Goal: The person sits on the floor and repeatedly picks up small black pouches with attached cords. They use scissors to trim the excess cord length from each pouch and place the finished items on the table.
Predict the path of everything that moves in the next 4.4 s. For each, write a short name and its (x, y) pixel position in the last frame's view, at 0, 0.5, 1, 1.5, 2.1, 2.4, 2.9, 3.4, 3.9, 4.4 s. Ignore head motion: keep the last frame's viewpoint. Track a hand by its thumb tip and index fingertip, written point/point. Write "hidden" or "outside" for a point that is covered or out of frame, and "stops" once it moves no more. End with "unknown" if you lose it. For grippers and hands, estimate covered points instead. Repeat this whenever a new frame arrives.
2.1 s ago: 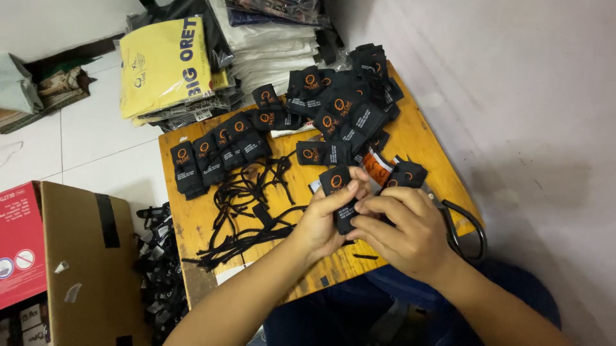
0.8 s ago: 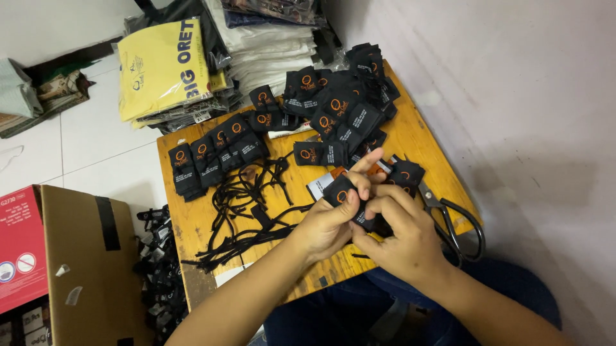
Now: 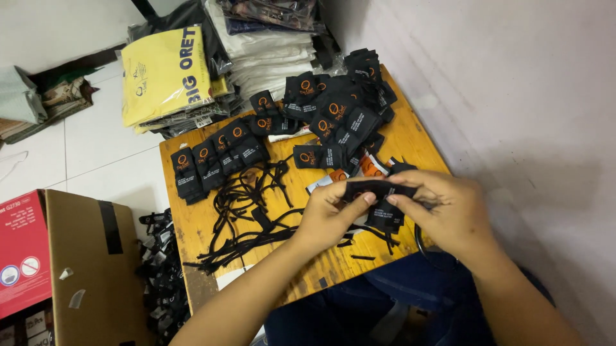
stack of black labels with orange logo: (379, 190) (375, 189) (370, 188) (377, 188) (377, 196) (379, 190) (383, 194) (382, 201) (370, 206) (369, 202)
left hand: (377, 199)/(381, 186) (369, 188)/(370, 182) (357, 182)/(365, 178) (372, 192)/(372, 174) (371, 190)/(372, 177) (373, 194)/(366, 162) (375, 205)/(375, 191) (372, 207)/(374, 186) (372, 208)/(384, 194) (378, 209)/(382, 186)
right hand: (397, 197)/(394, 179) (379, 200)/(378, 184) (385, 200)/(392, 165) (391, 186)/(386, 170) (378, 214)/(377, 175) (394, 197)/(392, 174) (396, 200)/(389, 181) (400, 212)/(402, 206) (389, 211)/(385, 200) (387, 212)/(383, 188)

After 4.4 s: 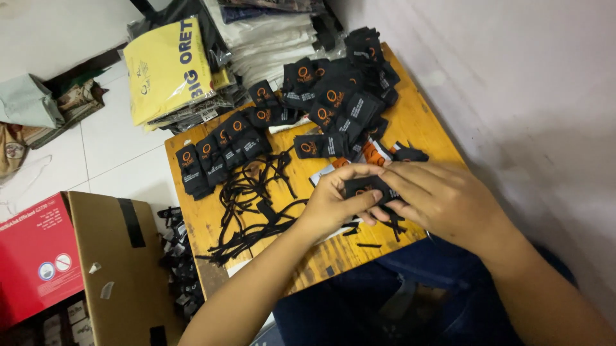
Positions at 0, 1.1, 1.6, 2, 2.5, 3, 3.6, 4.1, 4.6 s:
stack of black labels with orange logo: (371, 190) (425, 237) (423, 256) (423, 271) (302, 291) (283, 286) (273, 297) (270, 294) (278, 286)
black cord: hidden hidden (255, 244) (273, 255) (286, 257) (280, 262) (281, 265) (266, 294) (276, 289)
left hand: (380, 197)/(384, 172) (290, 162)/(302, 174) (239, 246)/(251, 253) (267, 272)/(275, 278) (284, 307)/(290, 307) (275, 309)/(271, 307) (270, 311)/(272, 306) (271, 305)/(277, 305) (284, 293)/(263, 291)
right hand: (389, 200)/(384, 175) (440, 235)/(439, 232) (448, 256)/(446, 249) (444, 274)/(444, 263) (311, 287)/(307, 271) (299, 274)/(296, 270) (296, 246)/(295, 249) (273, 294)/(259, 285) (280, 284)/(268, 258)

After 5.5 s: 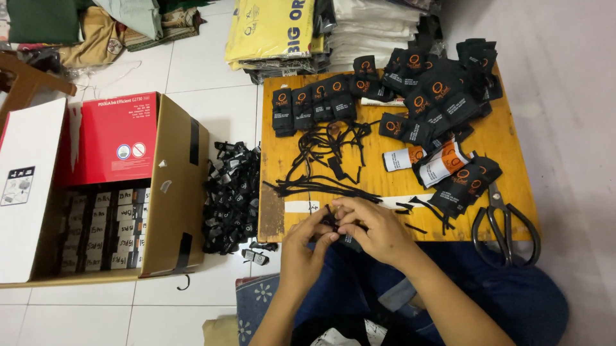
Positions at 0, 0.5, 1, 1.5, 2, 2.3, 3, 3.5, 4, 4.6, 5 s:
black cord: (333, 222) (336, 225) (337, 230) (334, 227) (336, 229) (336, 224) (337, 224) (339, 221) (336, 225) (330, 228) (323, 235)
left hand: (338, 233)/(331, 207) (340, 234)/(337, 230) (336, 235)/(335, 232) (333, 233)/(331, 229) (332, 231)/(334, 229) (332, 230)/(334, 228) (325, 244)/(324, 246) (329, 246)/(328, 252) (330, 245)/(331, 248) (307, 243)/(325, 225) (311, 241)/(315, 243)
right hand: (341, 228)/(332, 201) (345, 226)/(328, 211) (339, 223)/(340, 217) (339, 234)/(334, 225) (340, 238)/(351, 232) (346, 221)/(336, 215) (349, 211)/(345, 208) (351, 208)/(346, 206) (346, 216)/(341, 215) (340, 226)/(336, 222) (343, 228)/(335, 228)

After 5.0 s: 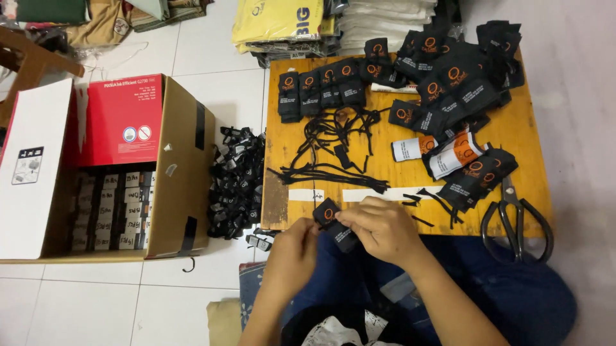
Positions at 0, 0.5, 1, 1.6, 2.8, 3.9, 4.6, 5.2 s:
black cord: (327, 225) (333, 223) (342, 222) (344, 217) (337, 217) (335, 225) (328, 221) (327, 226)
left hand: (314, 230)/(318, 232) (329, 223)/(337, 218) (343, 224)/(352, 215) (341, 219)/(346, 217) (334, 221)/(338, 222) (323, 222)/(327, 225) (307, 221)/(310, 225) (314, 227)/(317, 225)
right hand: (347, 218)/(339, 218) (340, 225)/(336, 231) (345, 217)/(336, 208) (352, 218)/(340, 200) (342, 219)/(340, 219) (351, 223)/(352, 226) (353, 218)/(354, 220) (491, 238)/(513, 208)

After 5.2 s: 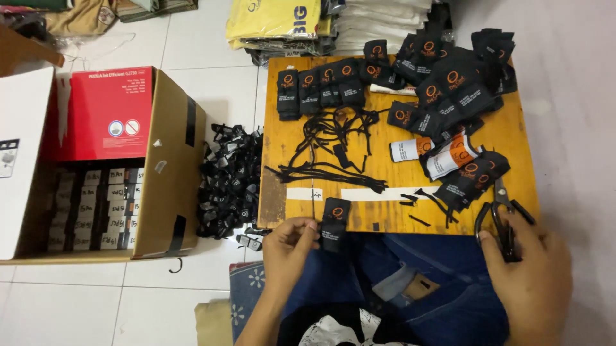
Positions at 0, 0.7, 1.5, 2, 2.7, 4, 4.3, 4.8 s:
stack of black labels with orange logo: (334, 224) (352, 225) (351, 223) (349, 221) (349, 220) (350, 223) (355, 228) (356, 244)
black scissors: (503, 211) (526, 253) (383, 278) (381, 274) (370, 267) (401, 256) (428, 233) (418, 210)
black cord: (326, 225) (347, 226) (345, 228) (343, 227) (342, 225) hidden hidden hidden
left hand: (314, 226)/(316, 224) (336, 232)/(338, 232) (332, 233)/(335, 231) (330, 234)/(333, 233) (331, 234)/(334, 234) (345, 220)/(332, 207) (350, 227)/(343, 223) (353, 239)/(343, 226)
right hand: (485, 237)/(506, 208) (498, 303)/(513, 258) (421, 332)/(368, 275) (415, 314)/(367, 269) (370, 289)/(362, 263) (398, 288)/(410, 246) (428, 264)/(445, 239) (420, 229)/(419, 209)

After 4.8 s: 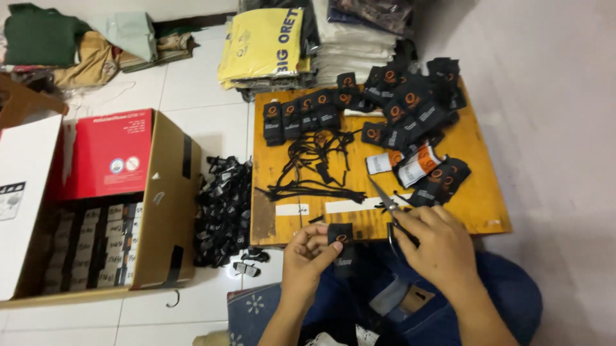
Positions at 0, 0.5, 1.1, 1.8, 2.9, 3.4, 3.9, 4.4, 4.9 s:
stack of black labels with orange logo: (341, 248) (430, 161) hidden hidden hidden hidden hidden hidden hidden
stack of black labels with orange logo: (442, 183) (442, 183) (442, 183) (442, 183) (418, 159) (415, 157) (415, 151) (385, 129) (386, 135)
white and orange label stack: (384, 161) (384, 161) (384, 161) (384, 161) hidden hidden hidden (395, 165) (402, 181)
left hand: (337, 244)/(328, 233) (328, 225)/(318, 208) (292, 209)/(279, 195) (294, 215)/(283, 203) (405, 161)/(405, 144) (404, 158)/(404, 154) (409, 160)/(412, 130) (382, 122)/(387, 124) (386, 128)/(393, 130)
right hand: (396, 229)/(394, 212) (445, 169)/(449, 160) (455, 106)/(456, 105) (416, 167)/(435, 152) (431, 158)/(428, 150) (426, 164)/(425, 157) (435, 156)/(432, 153) (398, 181)/(412, 174) (407, 204)/(420, 194)

